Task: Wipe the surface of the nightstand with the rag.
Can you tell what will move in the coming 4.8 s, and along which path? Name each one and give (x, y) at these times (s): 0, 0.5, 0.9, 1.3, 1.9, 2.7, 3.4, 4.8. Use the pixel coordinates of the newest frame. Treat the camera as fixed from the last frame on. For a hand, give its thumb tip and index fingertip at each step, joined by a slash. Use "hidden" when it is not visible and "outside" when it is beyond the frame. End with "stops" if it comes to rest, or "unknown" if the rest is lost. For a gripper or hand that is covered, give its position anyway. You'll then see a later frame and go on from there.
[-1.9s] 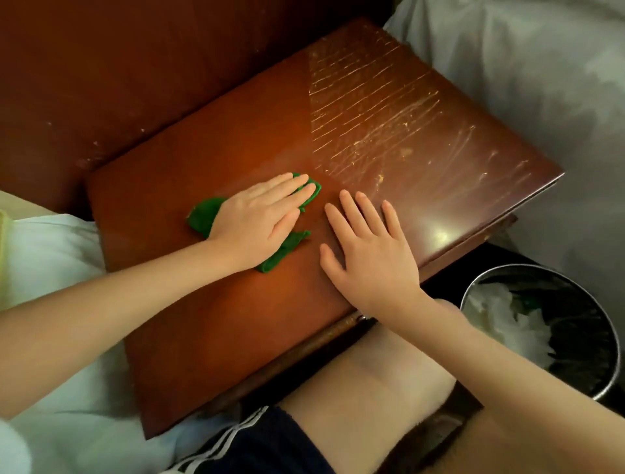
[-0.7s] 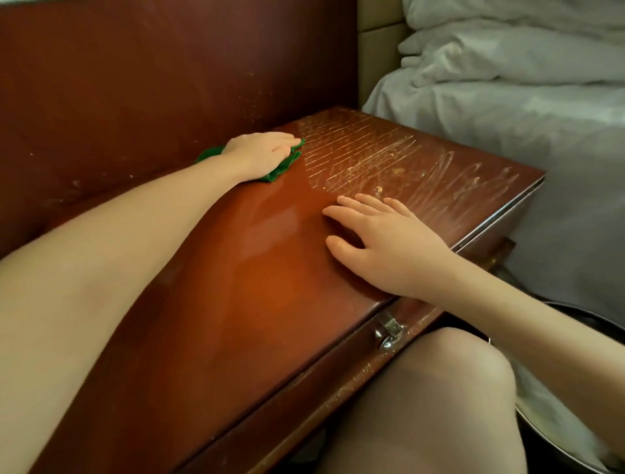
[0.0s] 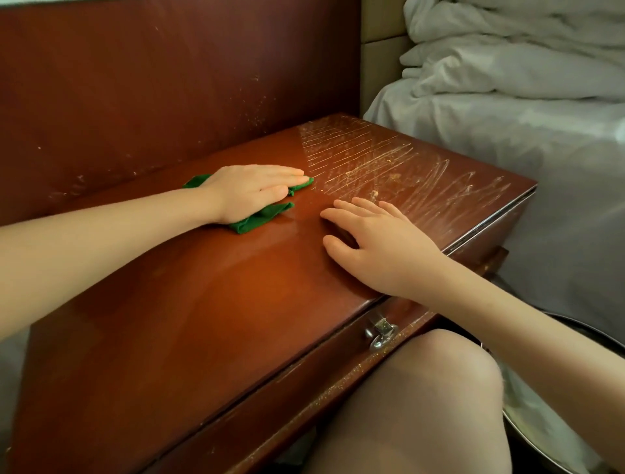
green rag: (253, 204) (264, 152) (273, 145) (267, 149) (253, 200) (261, 162) (274, 139) (252, 200)
left hand: (289, 186)/(309, 175) (286, 134)/(292, 129) (286, 129)/(299, 122) (286, 131)/(304, 128) (285, 186)/(312, 179) (283, 143)/(300, 140) (291, 123)/(306, 121) (285, 191)/(312, 182)

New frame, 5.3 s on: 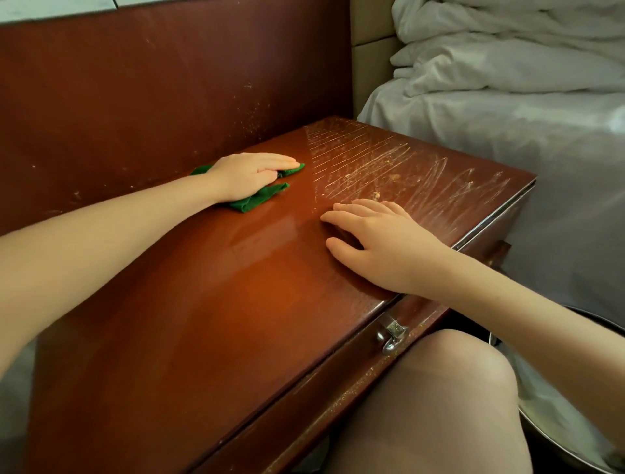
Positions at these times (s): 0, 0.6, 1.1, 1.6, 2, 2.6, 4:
green rag: (249, 189) (262, 153) (271, 144) (274, 143) (273, 152) (259, 199) (279, 142)
left hand: (277, 170)/(300, 163) (282, 135)/(297, 123) (287, 125)/(301, 121) (291, 127)/(310, 124) (295, 135)/(313, 131) (289, 187)/(316, 178) (291, 126)/(307, 121)

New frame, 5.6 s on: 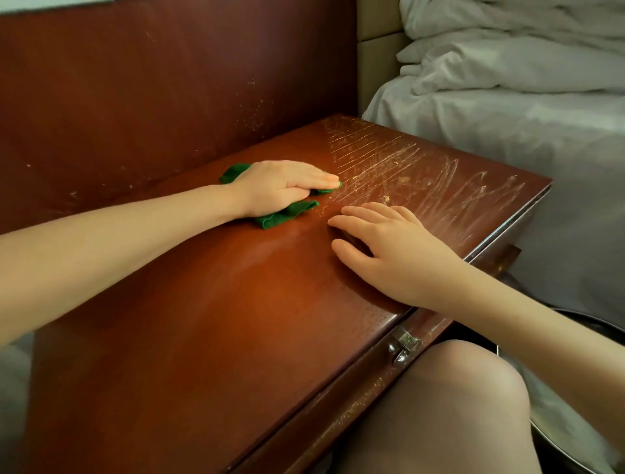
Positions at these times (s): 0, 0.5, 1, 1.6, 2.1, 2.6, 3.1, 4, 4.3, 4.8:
green rag: (277, 197) (261, 205) (243, 213) (262, 199) (296, 206) (357, 302) (302, 204) (339, 269) (368, 343) (295, 198)
right hand: (329, 236)/(319, 210) (340, 232)/(325, 217) (340, 236)/(323, 219) (337, 239)/(321, 222) (387, 235)/(369, 218) (431, 214)/(412, 189) (412, 246)/(388, 211) (416, 242)/(394, 209) (414, 237)/(389, 207) (394, 266)/(364, 243)

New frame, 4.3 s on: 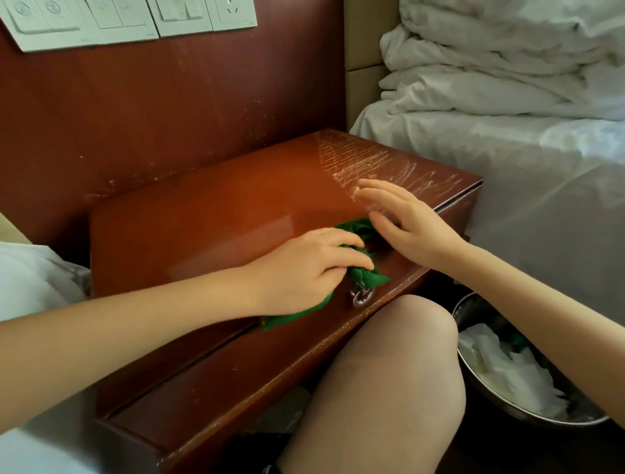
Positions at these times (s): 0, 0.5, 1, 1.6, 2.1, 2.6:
green rag: (330, 277) (288, 190) (297, 179) (301, 211) (289, 186) (290, 186)
left hand: (343, 258)/(378, 255) (301, 170)/(303, 158) (305, 161)/(320, 158) (313, 197)/(338, 197) (310, 177)/(315, 154) (315, 166)/(312, 157)
right hand: (368, 209)/(353, 189) (353, 228)/(335, 217) (356, 221)/(336, 220) stops

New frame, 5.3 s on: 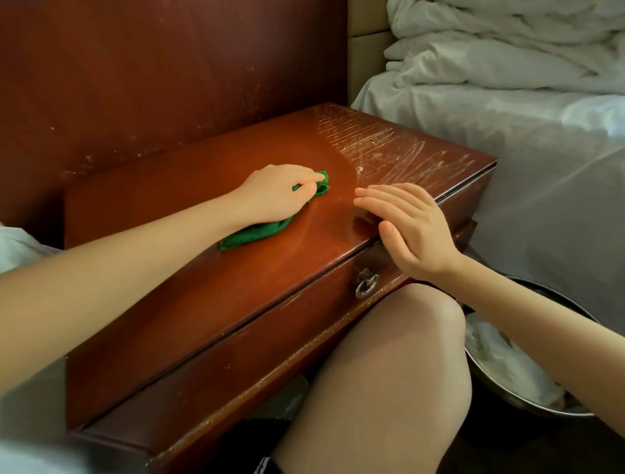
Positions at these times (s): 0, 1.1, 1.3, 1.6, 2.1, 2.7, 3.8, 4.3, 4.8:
green rag: (275, 213) (318, 245) (327, 252) (292, 272) (340, 227) (318, 227) (356, 233) (336, 222) (317, 211)
right hand: (378, 206)/(353, 195) (416, 223)/(397, 207) (417, 217)/(397, 207) (419, 215)/(396, 207) (436, 210)/(416, 196) (438, 211)/(416, 196) (431, 213)/(414, 196) (417, 217)/(404, 194) (383, 228)/(367, 205)

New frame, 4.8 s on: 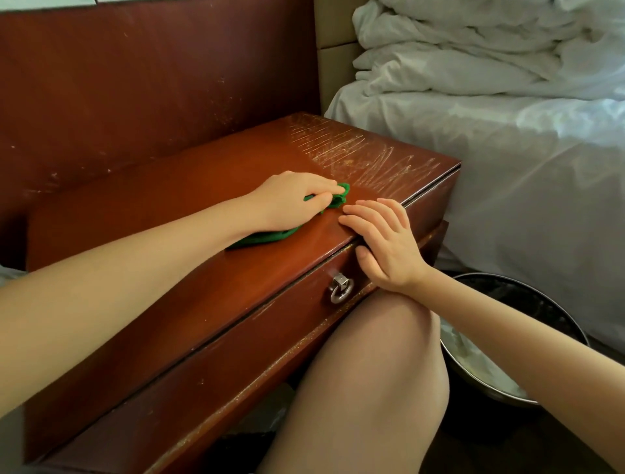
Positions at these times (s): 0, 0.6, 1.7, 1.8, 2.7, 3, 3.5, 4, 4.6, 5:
green rag: (291, 219) (291, 204) (296, 248) (284, 252) (245, 170) (252, 155) (260, 139) (265, 134) (253, 164) (239, 186)
left hand: (332, 189)/(347, 180) (294, 192)/(305, 201) (343, 217)/(365, 204) (330, 226)/(353, 212) (272, 148)/(276, 147) (273, 129)/(277, 127) (277, 118)/(281, 117) (285, 115)/(289, 115) (283, 148)/(298, 142) (272, 172)/(293, 163)
right hand: (354, 233)/(339, 211) (355, 233)/(340, 210) (371, 227)/(359, 204) (366, 227)/(352, 208) (301, 210)/(291, 183) (292, 202)/(281, 179) (291, 201)/(277, 176) (289, 202)/(274, 176) (289, 202)/(276, 177) (291, 200)/(279, 178)

